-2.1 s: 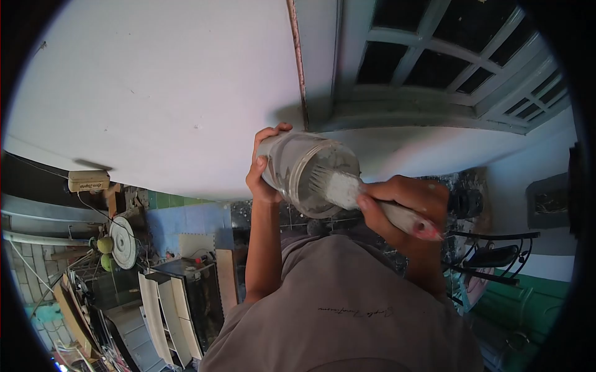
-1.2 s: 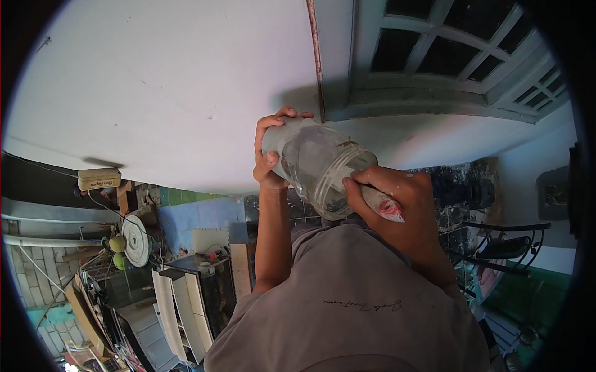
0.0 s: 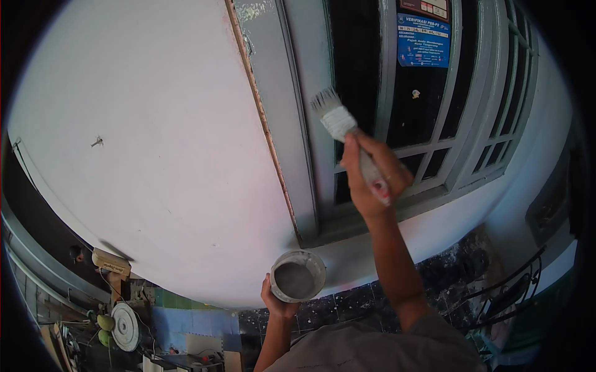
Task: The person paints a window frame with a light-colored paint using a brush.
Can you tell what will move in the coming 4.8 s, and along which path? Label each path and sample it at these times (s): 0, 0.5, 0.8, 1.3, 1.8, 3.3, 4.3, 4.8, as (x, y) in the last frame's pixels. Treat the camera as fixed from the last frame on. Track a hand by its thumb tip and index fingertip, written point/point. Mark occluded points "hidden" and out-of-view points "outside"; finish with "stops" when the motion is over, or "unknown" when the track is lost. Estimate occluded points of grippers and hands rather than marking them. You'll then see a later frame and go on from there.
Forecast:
clear plastic paint jar: (297, 277) (286, 282) (284, 287) (284, 284) (280, 283) (281, 285) (295, 285) (299, 281)
paintbrush with red-tipped handle: (354, 144) (344, 126) (349, 133) (368, 134) (354, 191) (342, 230) (323, 303) (326, 301)
left hand: (266, 276)/(283, 263) (255, 280)/(271, 268) (252, 285)/(269, 273) (253, 281)/(270, 270) (251, 281)/(267, 269) (253, 280)/(271, 268) (264, 278)/(270, 254) (267, 273)/(276, 250)
right hand: (347, 141)/(354, 136) (333, 114)/(346, 129) (336, 123)/(342, 123) (357, 125)/(362, 120) (346, 192)/(350, 186) (338, 230)/(341, 224) (313, 297)/(317, 296) (318, 295)/(326, 296)

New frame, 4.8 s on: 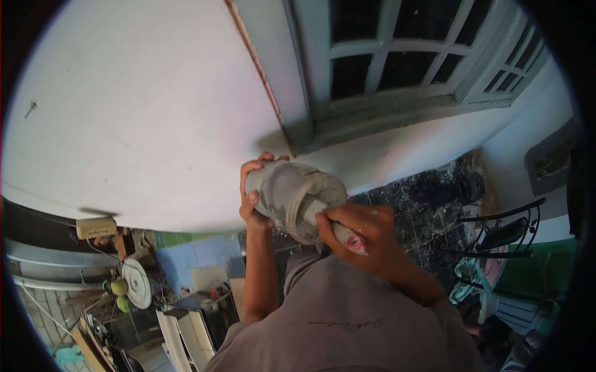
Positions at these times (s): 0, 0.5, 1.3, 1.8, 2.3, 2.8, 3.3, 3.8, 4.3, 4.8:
clear plastic paint jar: (295, 199) (306, 173) (283, 158) (266, 169) (254, 175) (247, 175) (245, 184) (250, 180) (251, 179) (256, 170)
paintbrush with red-tipped handle: (333, 226) (361, 197) hidden hidden hidden hidden hidden hidden hidden hidden
left hand: (253, 194)/(261, 162) (265, 174)/(288, 155) (239, 168)/(268, 142) (231, 181)/(253, 155) (220, 184)/(240, 160) (217, 184)/(237, 162) (216, 193)/(233, 171) (218, 188)/(239, 166) (220, 189)/(242, 166) (223, 183)/(243, 164)
right hand: (322, 218)/(333, 220) (353, 199)/(356, 193) unknown

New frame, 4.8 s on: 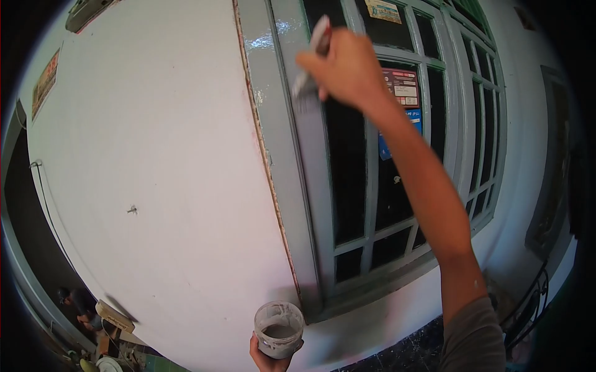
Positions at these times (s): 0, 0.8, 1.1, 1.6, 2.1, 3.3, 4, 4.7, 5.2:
clear plastic paint jar: (278, 329) (270, 331) (263, 334) (258, 328) (252, 327) (263, 325) (272, 329) (272, 333) (272, 341)
paintbrush with red-tipped handle: (312, 61) (320, 38) outside (337, 77) hidden (313, 43) (327, 46) (345, 49) (356, 232)
left hand: (252, 334)/(268, 324) (243, 334)/(261, 324) (239, 338)/(254, 329) (234, 329)/(249, 321) (229, 331)/(243, 322) (237, 330)/(252, 321) (247, 331)/(263, 322) (244, 333)/(262, 324) (243, 341)/(261, 333)
right hand: (299, 58)/(316, 73) (310, 29)/(327, 42) outside (321, 68)/(339, 82) outside (316, 25)/(322, 31) outside (328, 38)/(329, 40) (352, 225)/(353, 229)

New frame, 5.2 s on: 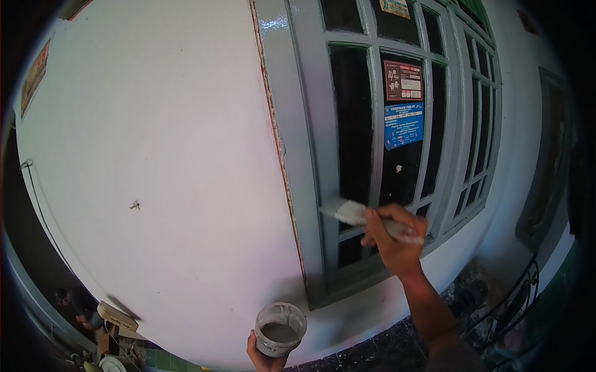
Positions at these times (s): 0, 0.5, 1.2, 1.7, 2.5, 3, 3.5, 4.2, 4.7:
clear plastic paint jar: (279, 329) (314, 340) (365, 371) outside outside (387, 366) (353, 354) (317, 335) (313, 314)
paintbrush with red-tipped handle: (371, 220) (405, 327) (456, 366) outside outside outside (410, 350) (356, 329) (384, 296)
left hand: (251, 331)/(268, 321) (279, 338)/(296, 327) outside/(336, 354) outside/(358, 363) outside/(373, 350) (354, 366)/(357, 345) (314, 360)/(325, 344) (285, 337)/(306, 326) (284, 318)/(304, 301)
right hand: (367, 214)/(367, 217) (411, 329)/(405, 323) (489, 360)/(470, 355) outside outside outside/(434, 367) (427, 335)/(410, 340) (384, 330)/(366, 324) (408, 306)/(402, 281)

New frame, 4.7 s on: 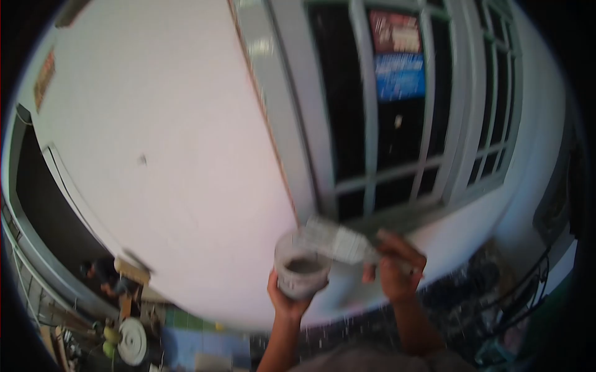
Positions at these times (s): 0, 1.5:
clear plastic paint jar: (302, 265) (259, 275)
paintbrush with red-tipped handle: (359, 248) outside
left hand: (272, 265)/(295, 251) (231, 281)/(247, 268)
right hand: (384, 265)/(380, 235) outside

